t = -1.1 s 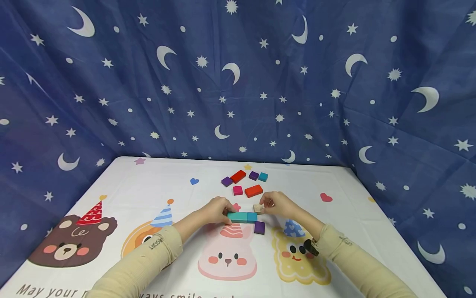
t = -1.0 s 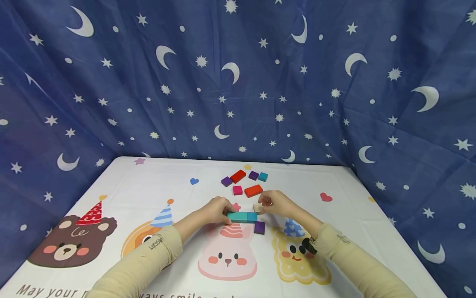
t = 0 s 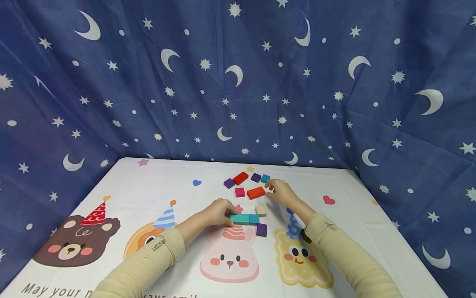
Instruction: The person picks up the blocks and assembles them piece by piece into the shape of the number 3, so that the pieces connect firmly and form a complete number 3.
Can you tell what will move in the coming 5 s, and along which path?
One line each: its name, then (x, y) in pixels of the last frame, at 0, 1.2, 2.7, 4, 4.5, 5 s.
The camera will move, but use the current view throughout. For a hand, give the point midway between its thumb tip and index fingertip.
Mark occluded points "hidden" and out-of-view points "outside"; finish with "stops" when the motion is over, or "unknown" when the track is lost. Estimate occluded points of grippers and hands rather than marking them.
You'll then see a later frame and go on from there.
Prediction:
teal square block: (266, 179) (266, 179) (268, 180) (265, 176) (263, 184) (265, 193)
right hand: (265, 191) (268, 177) (270, 181) (265, 178) (263, 187) (261, 193)

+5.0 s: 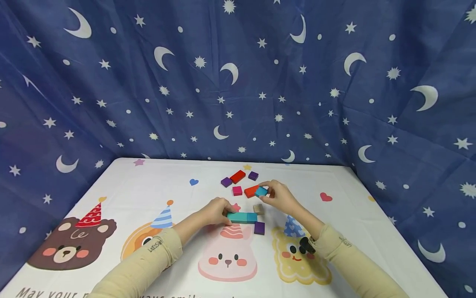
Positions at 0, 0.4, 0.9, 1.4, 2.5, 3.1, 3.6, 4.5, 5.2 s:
teal square block: (262, 192) (263, 202) (261, 218) (258, 234) (255, 240) stops
right hand: (259, 192) (261, 204) (260, 218) (257, 237) (255, 246) (257, 246) (257, 244) stops

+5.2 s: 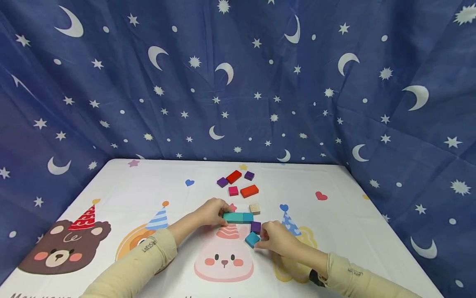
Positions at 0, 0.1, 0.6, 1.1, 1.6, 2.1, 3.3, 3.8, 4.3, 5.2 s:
left hand: (231, 219) (231, 219) (232, 219) (233, 217) (233, 213) (232, 201) (231, 186) (234, 191) stops
right hand: (257, 244) (256, 242) (253, 223) (256, 208) (258, 200) (256, 194) (253, 189) stops

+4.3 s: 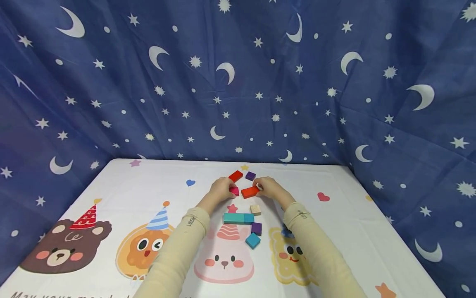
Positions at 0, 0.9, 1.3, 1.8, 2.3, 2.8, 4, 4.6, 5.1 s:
orange-red rectangular block: (250, 192) (250, 190) (250, 189) (253, 187) (252, 194) (249, 200) (232, 224) (230, 244) (231, 245)
pink square block: (234, 191) (233, 192) (232, 192) (232, 196) (232, 200) (230, 207) (211, 222) (207, 229) (210, 231)
left hand: (235, 192) (233, 193) (233, 194) (232, 197) (234, 203) (232, 210) (212, 222) (209, 230) (213, 232)
right hand: (255, 192) (253, 190) (255, 189) (257, 188) (257, 197) (252, 204) (236, 226) (235, 244) (234, 248)

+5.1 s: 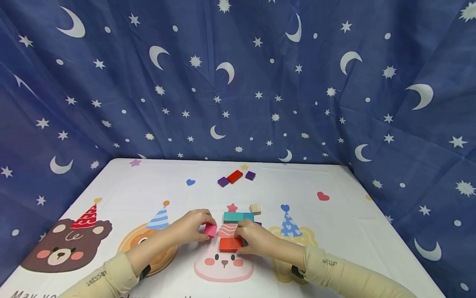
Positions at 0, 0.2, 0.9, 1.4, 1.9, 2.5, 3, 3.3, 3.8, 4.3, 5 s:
pink square block: (210, 230) (211, 230) (214, 234) (216, 238) stops
left hand: (213, 231) (214, 231) (217, 235) (217, 240) (219, 241) (218, 240) (219, 241) (221, 239) (224, 228) (225, 219) (226, 216)
right hand: (234, 247) (236, 246) (240, 247) (241, 247) (242, 247) (242, 247) (241, 247) (243, 235) (250, 216) (251, 209) (251, 207)

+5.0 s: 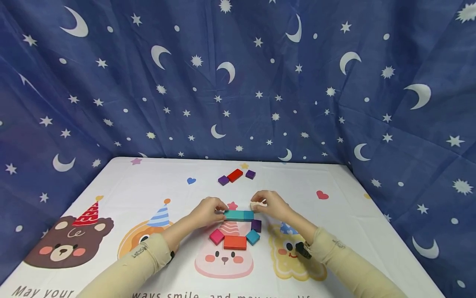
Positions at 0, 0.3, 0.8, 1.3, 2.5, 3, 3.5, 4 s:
right hand: (251, 205) (254, 201) (254, 188) (254, 180) (250, 175) (254, 176) stops

